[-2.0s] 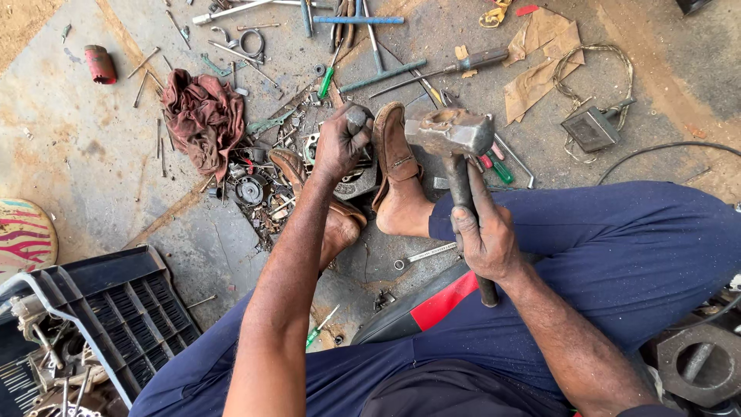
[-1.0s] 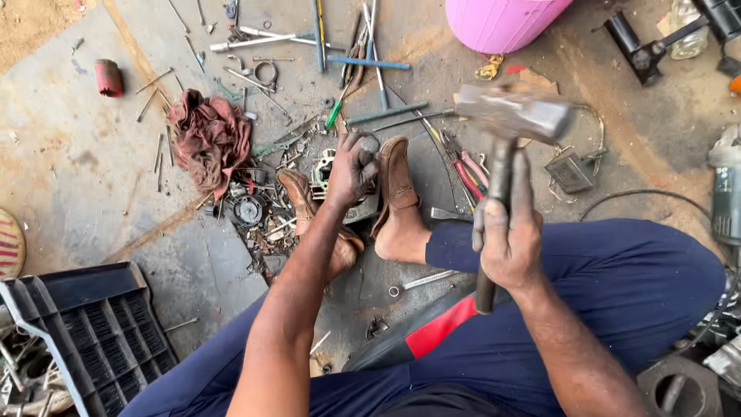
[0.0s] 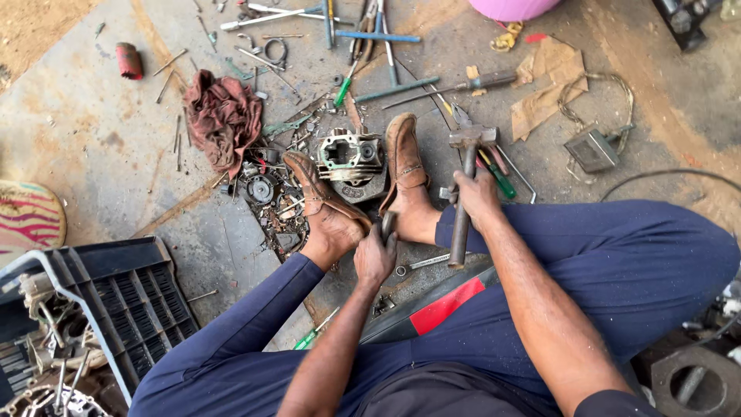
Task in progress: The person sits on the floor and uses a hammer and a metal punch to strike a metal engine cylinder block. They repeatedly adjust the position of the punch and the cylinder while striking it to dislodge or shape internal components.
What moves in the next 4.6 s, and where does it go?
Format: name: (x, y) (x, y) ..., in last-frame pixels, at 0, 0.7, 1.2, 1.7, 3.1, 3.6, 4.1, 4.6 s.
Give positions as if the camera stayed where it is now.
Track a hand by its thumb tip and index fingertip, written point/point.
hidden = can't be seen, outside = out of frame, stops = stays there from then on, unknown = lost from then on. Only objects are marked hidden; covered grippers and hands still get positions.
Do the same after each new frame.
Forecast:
dark steel punch: (387, 226) (384, 255) stops
finned engine cylinder head: (350, 156) (350, 156) (353, 145) (353, 143) (359, 144) (355, 143) (362, 139) (369, 145)
small coil valve spring: hidden hidden (373, 145) (373, 142) (401, 129) (426, 111) stops
left hand: (395, 234)/(380, 229) (373, 192)/(354, 176) (374, 163)/(348, 135) (362, 164)/(351, 135) (357, 167)/(353, 140) (357, 170)/(350, 140) (358, 166)/(339, 114) (359, 176)/(359, 131)
right hand: (456, 176)/(457, 182) (424, 177)/(432, 152) (379, 156)/(381, 141) (372, 148)/(381, 141) (408, 136)/(407, 123) (448, 103)/(446, 84) (487, 100)/(492, 91) (480, 105)/(487, 98)

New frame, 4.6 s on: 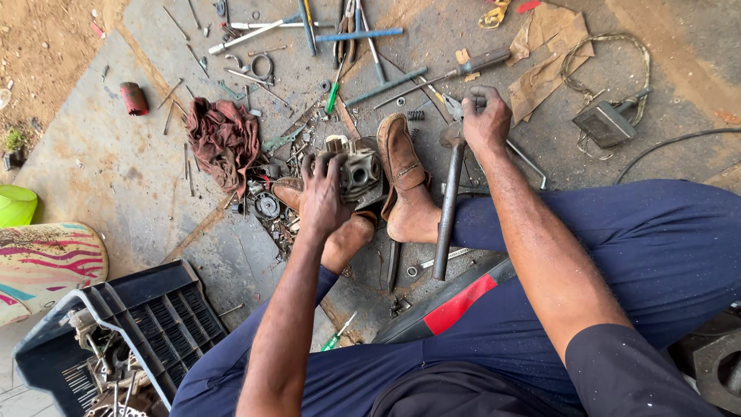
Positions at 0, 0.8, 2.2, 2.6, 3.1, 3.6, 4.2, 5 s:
dark steel punch: (393, 266) (393, 266) (393, 266) (393, 266) (393, 266) (393, 266) (390, 258) (362, 191)
finned engine cylinder head: (353, 169) (354, 167) (345, 177) stops
left hand: (351, 200)/(342, 156) (338, 190)/(342, 147) (365, 201)/(306, 187) (349, 211)/(331, 198) (340, 205)/(323, 194) (349, 209)/(328, 197) (393, 264)/(378, 249) (362, 200)/(361, 178)
right hand: (467, 101)/(474, 93) (465, 107)/(471, 97) (466, 109)/(472, 98) (484, 125)/(507, 122) (436, 169)/(433, 171) (434, 168)/(432, 170) (441, 168)/(440, 169) (442, 164)/(441, 167)

